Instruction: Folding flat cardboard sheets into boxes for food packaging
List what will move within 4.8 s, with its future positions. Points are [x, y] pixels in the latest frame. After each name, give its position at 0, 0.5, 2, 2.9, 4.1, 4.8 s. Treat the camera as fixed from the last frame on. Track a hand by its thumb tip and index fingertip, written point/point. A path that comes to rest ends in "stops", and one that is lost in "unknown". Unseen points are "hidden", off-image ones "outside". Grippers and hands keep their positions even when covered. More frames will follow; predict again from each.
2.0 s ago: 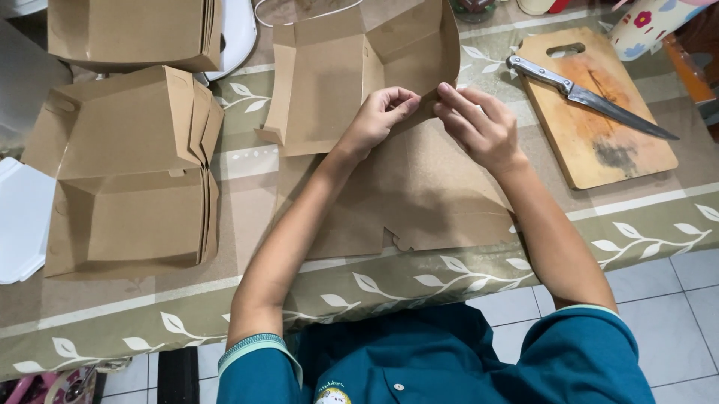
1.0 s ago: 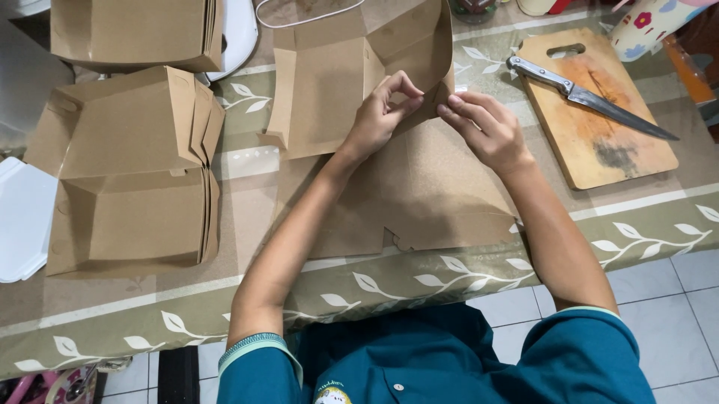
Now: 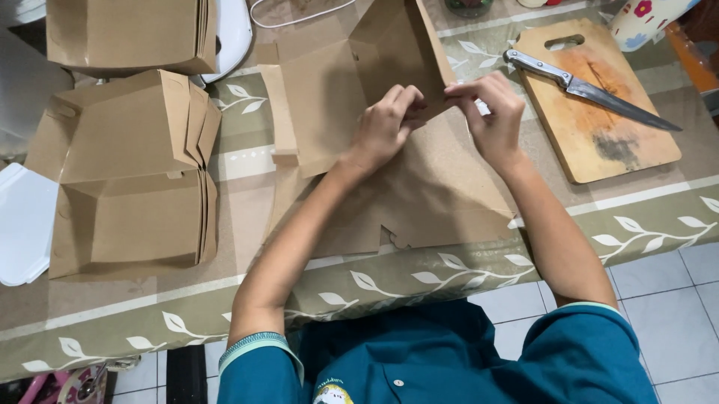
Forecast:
brown cardboard clamshell food box: [357, 76] [356, 77] [361, 76] [374, 79] [374, 80] [366, 72]
left hand: [417, 121]/[420, 108] [386, 74]/[385, 80] [391, 75]/[381, 83] [408, 98]/[393, 100] [412, 130]/[403, 88] [430, 111]/[416, 93]
right hand: [450, 90]/[447, 94] [418, 120]/[416, 114] [422, 119]/[420, 116] [418, 110]/[428, 119] [425, 107]/[433, 105] [455, 89]/[461, 88]

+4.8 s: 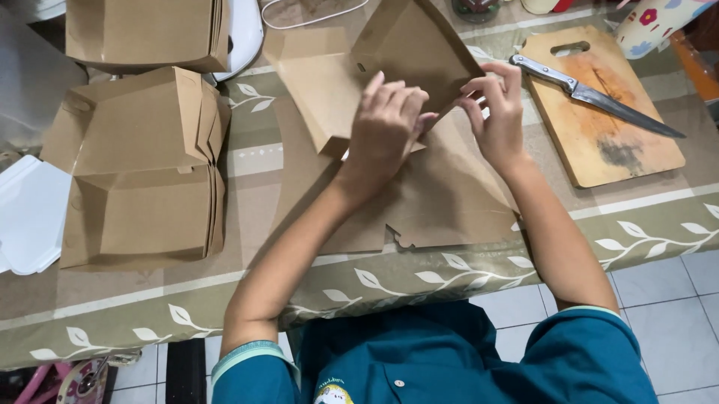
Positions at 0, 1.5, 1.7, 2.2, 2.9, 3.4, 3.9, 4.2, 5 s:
brown cardboard clamshell food box: [374, 74] [381, 57] stops
left hand: [436, 114]/[423, 96] [342, 79]/[348, 49] [343, 79]/[345, 30] [339, 82]/[346, 67] [362, 105]/[370, 95] [364, 107]/[370, 95] [365, 113]/[373, 104] stops
right hand: [461, 93]/[468, 92] [398, 124]/[408, 103] [381, 106]/[382, 99] [375, 106]/[370, 109] [373, 122]/[380, 126] stops

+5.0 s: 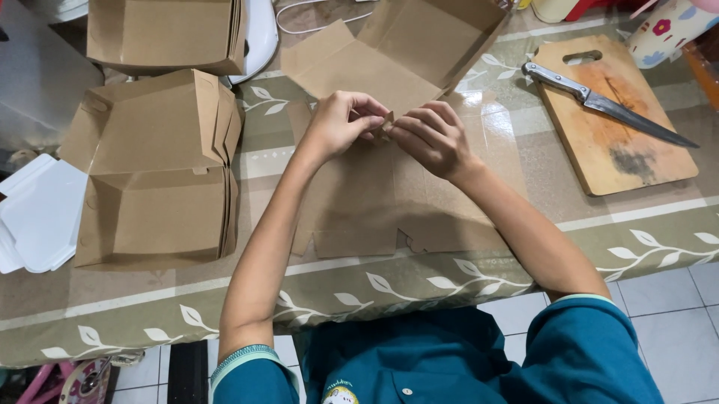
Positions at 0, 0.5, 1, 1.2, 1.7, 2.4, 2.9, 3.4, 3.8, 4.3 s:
brown cardboard clamshell food box: [400, 58] [399, 60] [395, 63] [401, 68] [387, 73] [383, 71] [386, 74] [392, 76] [403, 77] [402, 78]
left hand: [381, 122]/[387, 113] [385, 125]/[393, 117] [386, 123]/[395, 116] [387, 131]/[387, 129] [381, 162]/[365, 152] [369, 163]/[359, 153] [359, 161]/[361, 156] [372, 166]/[362, 156] [371, 166]/[363, 155] [364, 161]/[363, 160]
right hand: [390, 131]/[394, 132] [392, 134]/[394, 135] [393, 130]/[393, 133] [391, 142]/[390, 138] [366, 145]/[374, 152] stops

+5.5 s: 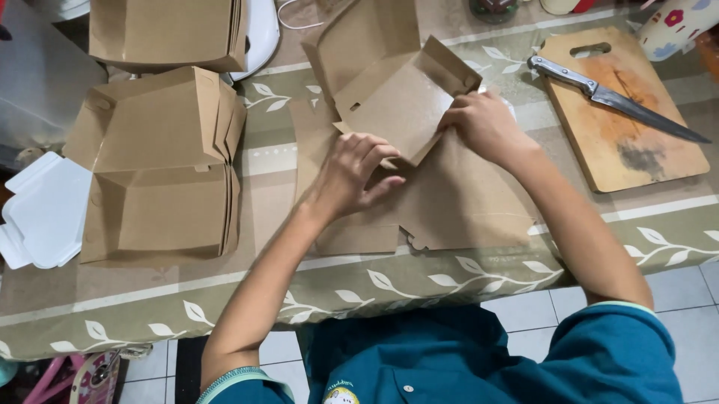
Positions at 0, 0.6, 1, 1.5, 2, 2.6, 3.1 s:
left hand: [402, 182]/[397, 155] [382, 163]/[385, 163] [392, 166]/[391, 170] [397, 167]/[389, 170] [395, 166]/[390, 169] [394, 168]/[389, 173] [392, 167]/[387, 176]
right hand: [456, 119]/[444, 131] [412, 152]/[416, 146] [408, 145]/[409, 142] [409, 153]/[401, 150] [407, 156]/[399, 152] [406, 160]/[397, 158] [407, 160]/[395, 159]

